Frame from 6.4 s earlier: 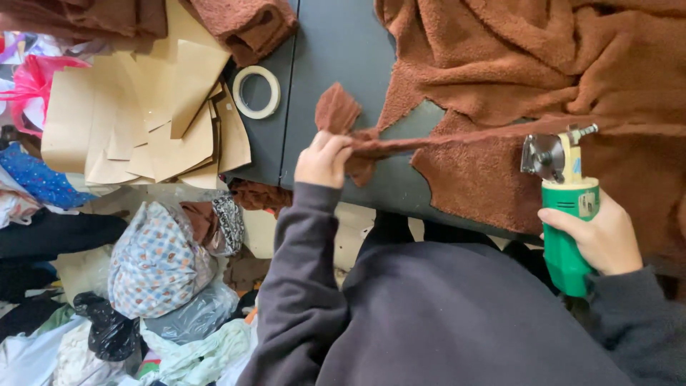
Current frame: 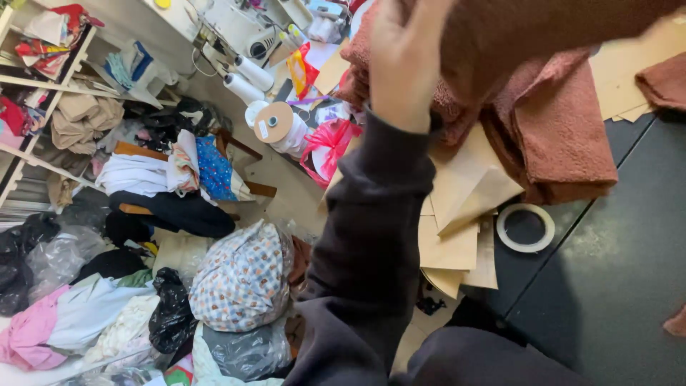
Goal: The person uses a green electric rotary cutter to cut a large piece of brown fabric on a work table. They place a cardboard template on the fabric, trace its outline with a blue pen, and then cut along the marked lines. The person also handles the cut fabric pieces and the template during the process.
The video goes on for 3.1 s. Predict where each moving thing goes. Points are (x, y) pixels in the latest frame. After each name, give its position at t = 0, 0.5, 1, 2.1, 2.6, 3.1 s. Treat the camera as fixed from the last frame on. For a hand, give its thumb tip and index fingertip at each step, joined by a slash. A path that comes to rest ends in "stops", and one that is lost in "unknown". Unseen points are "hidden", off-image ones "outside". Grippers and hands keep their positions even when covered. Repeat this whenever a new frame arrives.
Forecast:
large brown fleece fabric: (676, 322) (676, 322) (676, 322) outside outside outside
cut brown fleece piece: (509, 43) (439, 29) stops
left hand: outside (423, 126)/(398, 108) (643, 286)/(642, 277) outside outside outside

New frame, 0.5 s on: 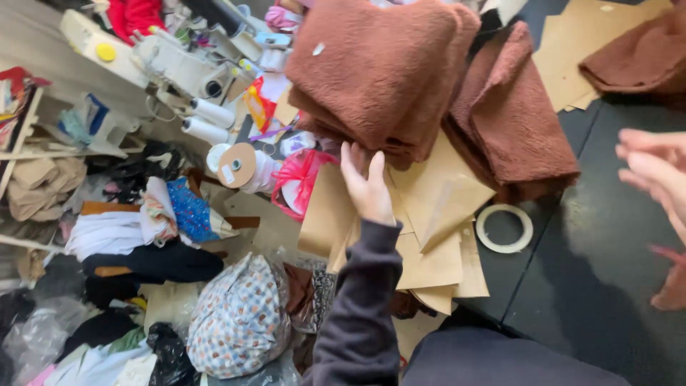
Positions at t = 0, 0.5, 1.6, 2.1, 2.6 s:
large brown fleece fabric: (672, 281) (672, 281) outside outside outside
left hand: (378, 155)/(351, 140) (619, 261)/(617, 251) (678, 232)/(665, 218) outside/(685, 231) (661, 255)/(663, 242)

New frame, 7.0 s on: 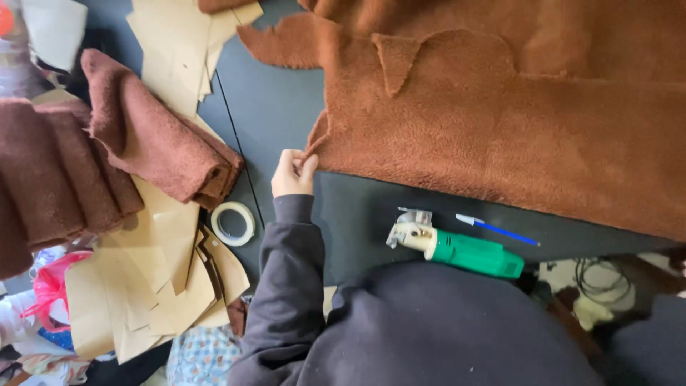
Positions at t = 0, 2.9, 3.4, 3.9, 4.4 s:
large brown fleece fabric: (504, 118) (299, 203) stops
blue pen with white cap: (497, 229) hidden hidden hidden outside
stack of cardboard pattern pieces: (155, 279) (131, 318) (111, 324) (135, 325) (137, 315)
left hand: (316, 160)/(306, 163) (220, 330)/(209, 326) (141, 331)/(134, 333) (188, 360)/(191, 361) (149, 384)/(121, 385)

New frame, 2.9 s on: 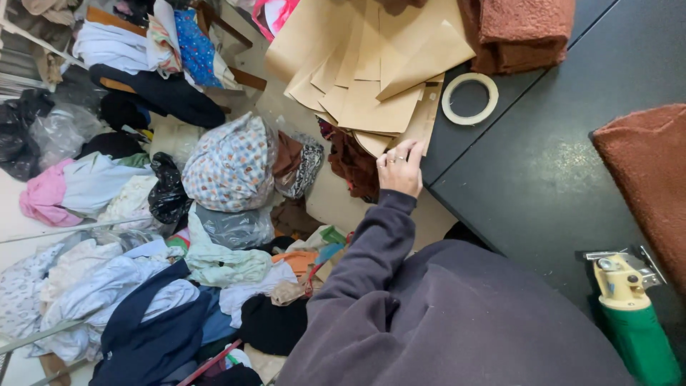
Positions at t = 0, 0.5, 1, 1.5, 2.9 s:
blue pen with white cap: hidden hidden hidden (313, 118) (623, 141)
stack of cardboard pattern pieces: (370, 70) (357, 55) (359, 77) (358, 74) (493, 77)
left hand: (418, 159)/(422, 148) (396, 91)/(391, 86) (348, 145)/(343, 147) (345, 129)/(331, 105) (540, 69)/(535, 72)

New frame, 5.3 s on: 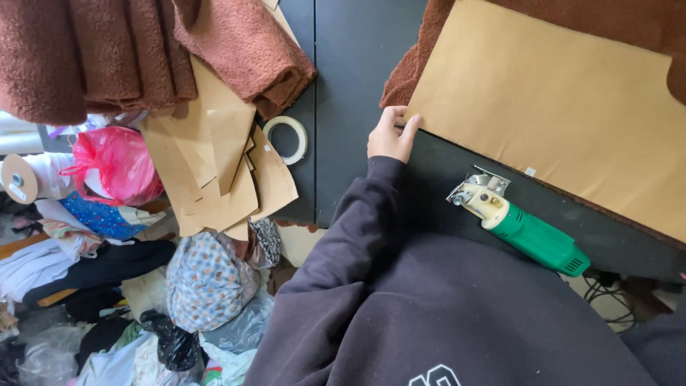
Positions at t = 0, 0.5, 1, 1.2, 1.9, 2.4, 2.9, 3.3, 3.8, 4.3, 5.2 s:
blue pen with white cap: hidden hidden (629, 140) (476, 84) (463, 27) (477, 30) (459, 22) outside (535, 18) (680, 72) outside
large cardboard template: (552, 113) (551, 119) (549, 112) (575, 128) stops
left hand: (418, 116)/(406, 111) (409, 119)/(404, 98) (505, 149)/(494, 93) (503, 148)/(487, 101) (496, 147)/(486, 99) (493, 148)/(484, 101) (498, 144)/(486, 97) (497, 145)/(487, 88) (517, 83)/outside (524, 84)/outside (519, 96)/(509, 24)

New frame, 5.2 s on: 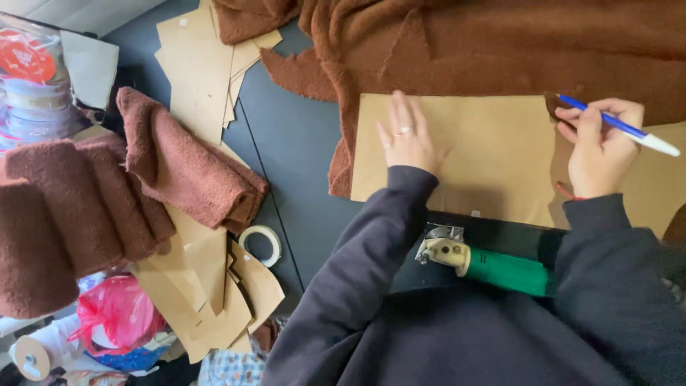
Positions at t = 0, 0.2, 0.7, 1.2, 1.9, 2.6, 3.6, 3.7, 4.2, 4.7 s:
blue pen with white cap: (617, 124) (604, 132) outside (605, 149) outside outside outside outside outside outside
large cardboard template: (514, 159) (514, 159) (514, 159) (514, 159) (514, 159) (514, 159) (514, 159) (514, 159) (514, 159) (475, 148)
left hand: (452, 145)/(413, 96) (529, 155)/(537, 124) (560, 209)/(545, 126) (552, 206)/(539, 128) (585, 204)/(616, 171) (626, 242)/outside (624, 221)/outside (619, 208)/outside (608, 235)/(678, 191) (590, 198)/(595, 178)
right hand: (588, 108)/(594, 107) (583, 123)/(588, 117) (677, 160)/(678, 160) (579, 140)/(582, 133) outside outside (657, 283)/(658, 287) outside outside (685, 254)/outside

